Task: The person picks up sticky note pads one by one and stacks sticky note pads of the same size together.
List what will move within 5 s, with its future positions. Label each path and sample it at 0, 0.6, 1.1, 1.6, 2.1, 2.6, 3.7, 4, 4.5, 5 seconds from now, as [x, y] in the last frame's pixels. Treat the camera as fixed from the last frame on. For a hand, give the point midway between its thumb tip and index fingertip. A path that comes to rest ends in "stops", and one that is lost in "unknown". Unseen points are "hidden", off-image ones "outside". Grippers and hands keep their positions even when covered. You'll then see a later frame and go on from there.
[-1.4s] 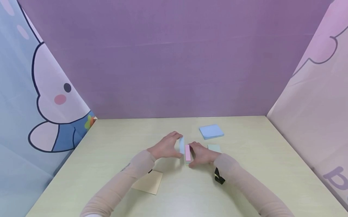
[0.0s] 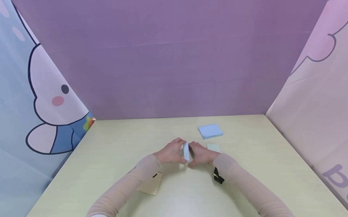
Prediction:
left hand: [186, 152] [185, 151] [185, 152] [186, 154] [186, 153] [186, 153] [181, 150] [176, 151] [159, 161] [141, 180]
right hand: [186, 157] [186, 156] [185, 156] [185, 157] [186, 157] [186, 157] [185, 156] [188, 153] [181, 153] [166, 178]

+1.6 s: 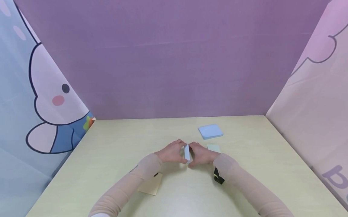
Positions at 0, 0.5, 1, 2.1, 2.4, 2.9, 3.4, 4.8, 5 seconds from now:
large pale yellow sticky note pad: [150, 184] [150, 184] [150, 184] [150, 184] [150, 184] [150, 184] [150, 184] [153, 174] [155, 172]
left hand: [186, 154] [186, 154] [186, 153] [181, 150] [177, 151] [160, 161] [142, 180] [148, 174] [150, 172]
right hand: [186, 157] [186, 157] [186, 157] [186, 157] [189, 153] [182, 153] [166, 178] stops

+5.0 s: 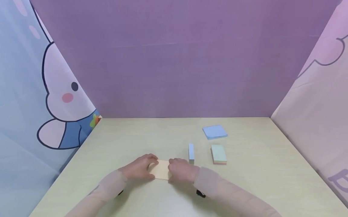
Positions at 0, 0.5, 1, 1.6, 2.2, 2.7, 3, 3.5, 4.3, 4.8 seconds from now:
large pale yellow sticky note pad: [161, 169] [164, 161] [164, 156] [165, 154] stops
left hand: [155, 170] [159, 163] [158, 157] [158, 154] stops
right hand: [170, 178] [174, 167] [174, 161] [175, 158] [175, 158] [176, 158] [176, 159] [175, 155] [205, 132] [216, 132]

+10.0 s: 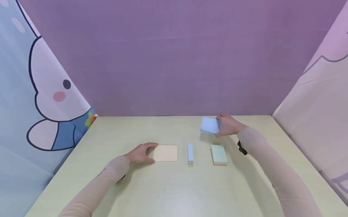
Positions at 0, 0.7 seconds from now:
large blue sticky note pad: [212, 125] [199, 127]
right hand: [215, 127] [202, 127]

